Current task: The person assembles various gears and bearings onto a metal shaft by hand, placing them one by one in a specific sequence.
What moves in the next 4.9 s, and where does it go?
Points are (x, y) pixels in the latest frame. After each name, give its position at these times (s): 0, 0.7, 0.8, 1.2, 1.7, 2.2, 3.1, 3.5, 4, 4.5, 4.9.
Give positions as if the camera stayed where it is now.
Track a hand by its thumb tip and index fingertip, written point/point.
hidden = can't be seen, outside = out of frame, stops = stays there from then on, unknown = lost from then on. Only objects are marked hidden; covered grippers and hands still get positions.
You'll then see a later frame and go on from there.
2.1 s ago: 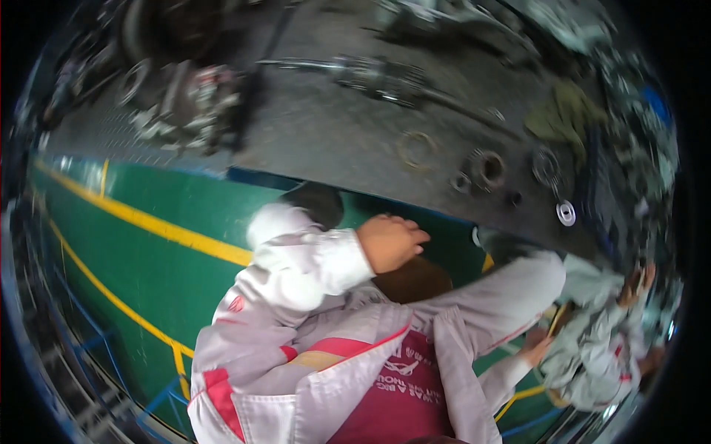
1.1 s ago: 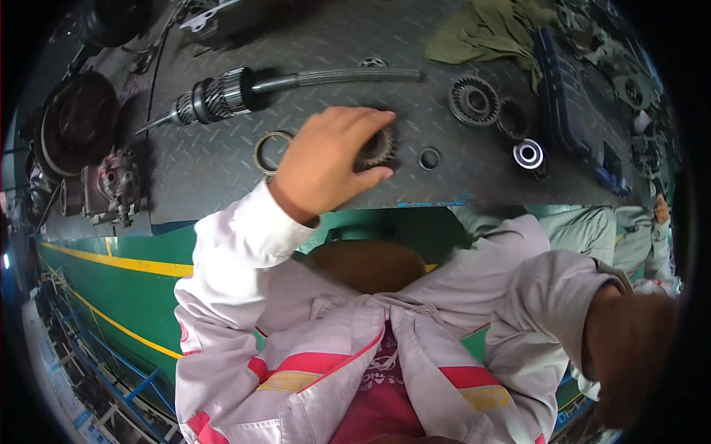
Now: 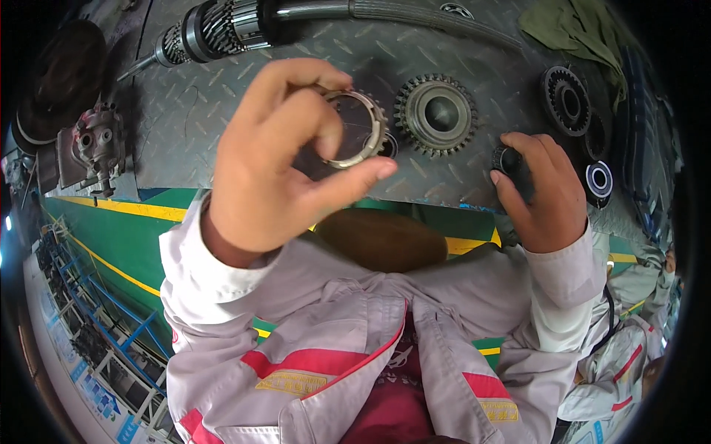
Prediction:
brass toothed synchronizer ring: (349, 129) (443, 124) (428, 123) (426, 141) (424, 166) (421, 191) (423, 214) (434, 215) stops
sealed silver ball bearing: (599, 179) (599, 179) (599, 179) (599, 179) (599, 179) (599, 179) (546, 178) stops
large internally toothed steel ring: (565, 101) (565, 101) (565, 101) (565, 101) (565, 101) (565, 101) (565, 101) (563, 100) (585, 99) (520, 101) (520, 102)
small steel gear: (568, 100) (568, 100) (568, 100) (568, 100) (568, 100) (568, 100) (568, 100) (565, 99) (585, 88) (566, 93) (554, 97)
left hand: (374, 166)/(315, 144) (437, 151)/(459, 80) (413, 142)/(438, 74) (342, 103)/(343, 35) (379, 136)/(400, 70) (403, 216)/(446, 151) (402, 234)/(450, 188) (413, 238)/(465, 191) (409, 230)/(462, 184) (406, 232)/(463, 190) (414, 230)/(461, 184)
right hand: (507, 178)/(511, 143) (462, 175)/(477, 134) (427, 150)/(441, 128) (356, 87)/(385, 53) (417, 139)/(455, 84) (583, 165)/(621, 140) (538, 185)/(558, 152) (544, 137)/(569, 94) (554, 112)/(587, 64) (494, 120)/(527, 67) (565, 91)/(577, 70)

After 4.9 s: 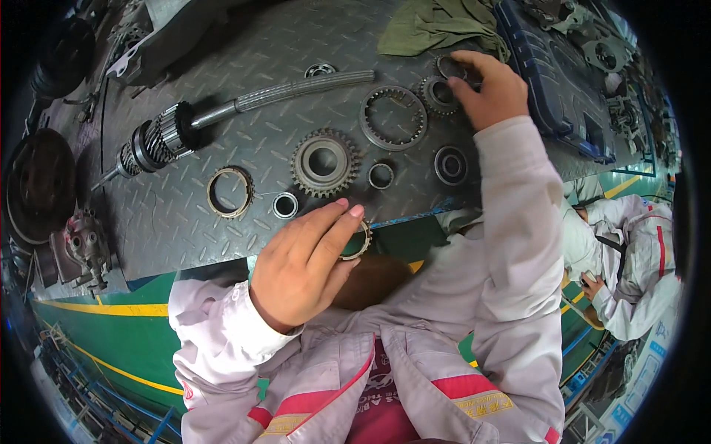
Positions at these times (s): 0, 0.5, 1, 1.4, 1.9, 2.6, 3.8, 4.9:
brass toothed synchronizer ring: (350, 238) (350, 233) (347, 236) (342, 238) (325, 234) (316, 225) (312, 231) (357, 247)
small steel gear: (440, 94) (440, 94) (442, 92) (436, 92) (415, 91) (421, 91) (438, 97) (438, 97)
thin metal ring: (451, 68) (459, 58) (444, 89) (438, 88) hidden hidden (441, 95) (441, 95)
dark splined synchronizer hub: (519, 151) (519, 151) (519, 151) (519, 151) (519, 151) (519, 151) (519, 149) (369, 249)
left hand: (345, 260)/(357, 209) (351, 256)/(351, 200) (347, 260)/(345, 204) (342, 263)/(340, 206) (323, 256)/(319, 202) (319, 246)/(320, 200) (317, 252)/(304, 205) (378, 305)/(339, 205)
right hand: (447, 83)/(451, 58) (460, 74)/(458, 38) (448, 110)/(442, 64) (442, 110)/(438, 69) (405, 113)/(425, 81) (408, 111)/(419, 74) (510, 161)/(519, 129) (409, 303)/(398, 196)

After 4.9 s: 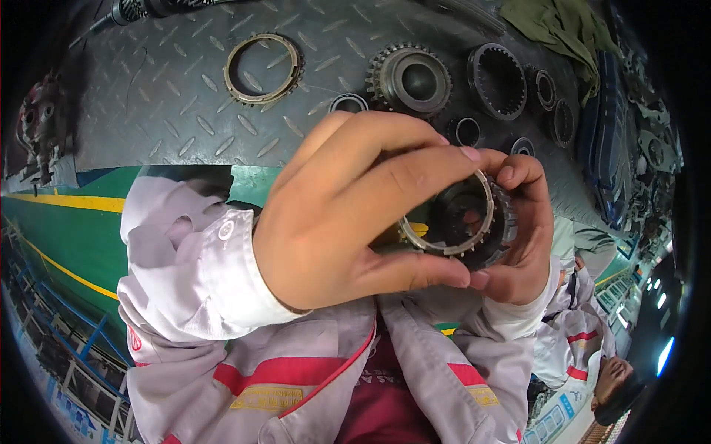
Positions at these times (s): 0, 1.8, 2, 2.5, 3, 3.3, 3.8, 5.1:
brass toothed synchronizer ring: (447, 211) hidden hidden hidden hidden hidden (403, 205) (416, 223)
brass toothed synchronizer ring: (263, 70) (263, 70) (263, 70) (263, 70) (263, 70) (263, 70) (263, 70) (422, 83)
dark splined synchronizer hub: (472, 224) (428, 224) (421, 235) (364, 212) (367, 166) (365, 192) (416, 206) (427, 222)
left hand: (430, 279)/(460, 155) (404, 263)/(463, 190) (393, 271)/(445, 204) (348, 256)/(351, 178) (352, 218)/(341, 117) (356, 231)/(378, 180) (284, 95)/(268, 9) (402, 111)/(459, 44)
right hand: (464, 289)/(500, 171) (482, 210)/(416, 166) (468, 204)/(395, 189) (379, 242)/(369, 174) (386, 190)/(378, 152) (409, 156)/(362, 181) (446, 184)/(395, 186) (450, 203)/(404, 200)

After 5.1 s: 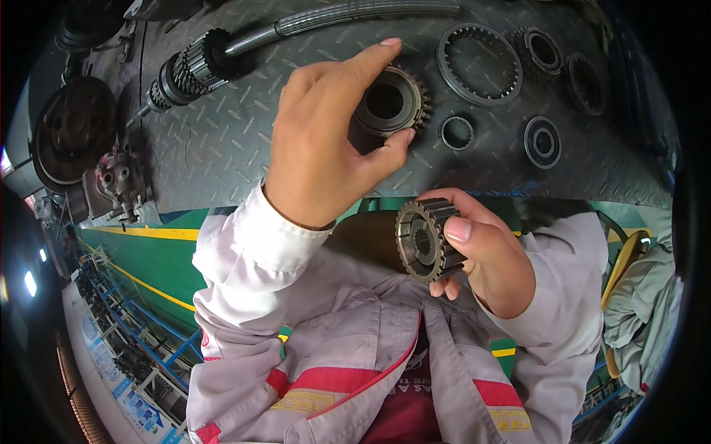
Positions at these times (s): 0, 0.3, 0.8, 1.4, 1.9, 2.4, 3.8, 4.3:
brass toothed synchronizer ring: (417, 241) (416, 234) (469, 162) (437, 123) hidden hidden hidden hidden
dark splined synchronizer hub: (430, 239) (429, 232) (470, 164) (452, 122) (395, 97) (444, 80) (388, 99) (388, 99)
left hand: (391, 133)/(397, 48) (390, 132)/(395, 52) (386, 140)/(371, 59) (385, 163)/(376, 75) (374, 157)/(354, 79) (398, 134)/(368, 61) (375, 144)/(350, 68) (337, 168)/(334, 102)
right hand: (441, 215)/(412, 220) (445, 209)/(410, 208) (515, 130)/(445, 145) (472, 115)/(445, 88) (412, 125)/(372, 52) (463, 120)/(455, 40) (462, 142)/(453, 57) (478, 159)/(470, 108)

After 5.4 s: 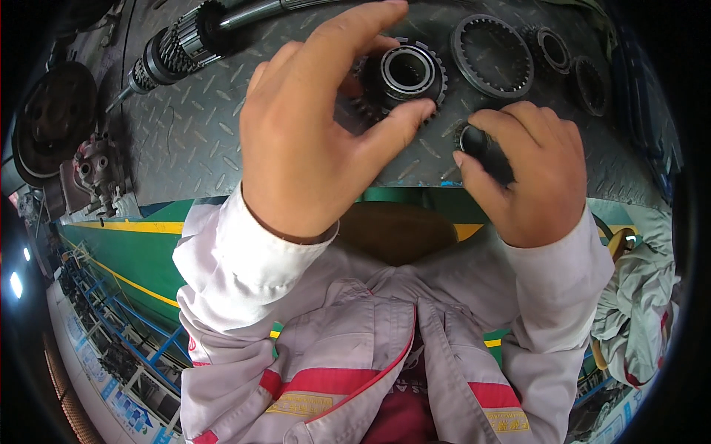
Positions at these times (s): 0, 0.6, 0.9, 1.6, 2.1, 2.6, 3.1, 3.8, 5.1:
dark needle bearing sleeve: (474, 141) (433, 59) (431, 60) (411, 66) (411, 66) (411, 66) hidden hidden hidden
sealed silver ball bearing: (545, 132) (545, 132) (545, 132) (545, 132) (551, 130) (437, 47) (416, 48) stops
large internally toothed steel ring: (492, 58) (492, 58) (492, 58) (492, 58) (492, 58) (492, 58) (492, 58) (491, 59) (520, 49)
left hand: (399, 114)/(379, 28) (357, 150)/(321, 65) (352, 150)/(321, 68) (345, 144)/(304, 59) (355, 136)/(309, 46) (340, 149)/(293, 54) (347, 151)/(311, 58) (353, 145)/(329, 62) (358, 147)/(341, 70)
right hand: (484, 157)/(483, 118) (454, 97)/(428, 12) (446, 97)/(431, 9) (560, 153)/(575, 101) (540, 161)/(558, 93) (459, 106)/outside (501, 116)/outside (508, 116)/(504, 89) (539, 80)/(547, 53)

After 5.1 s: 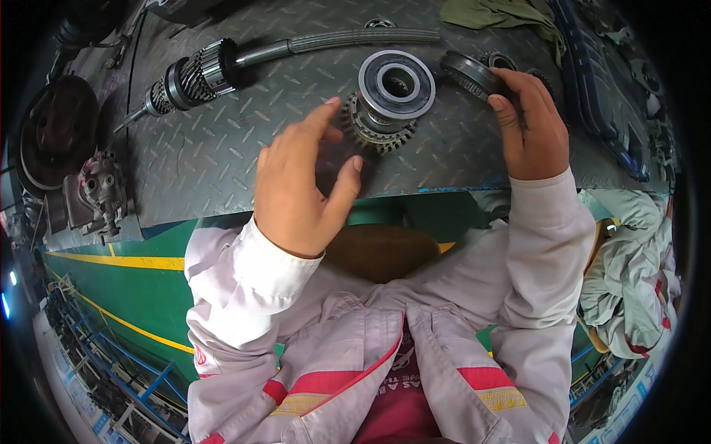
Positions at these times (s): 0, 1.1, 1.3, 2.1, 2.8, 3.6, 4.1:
sealed silver ball bearing: (397, 84) (397, 84) (397, 77) (423, 72) (428, 65) (434, 58) (423, 67)
large internally toothed steel ring: (472, 75) (466, 104) stops
left hand: (350, 166)/(336, 103) (336, 111)/(363, 86) (363, 115)/(369, 71) (402, 108)/(353, 26) (388, 119)/(378, 43) (411, 118)/(386, 70) (407, 119)/(385, 74)
right hand: (492, 96)/(497, 73) (515, 89)/(510, 56) (511, 87)/(512, 51) (413, 89)/(438, 10) (464, 78)/(509, 18) (432, 94)/(451, 23) (424, 101)/(435, 24)

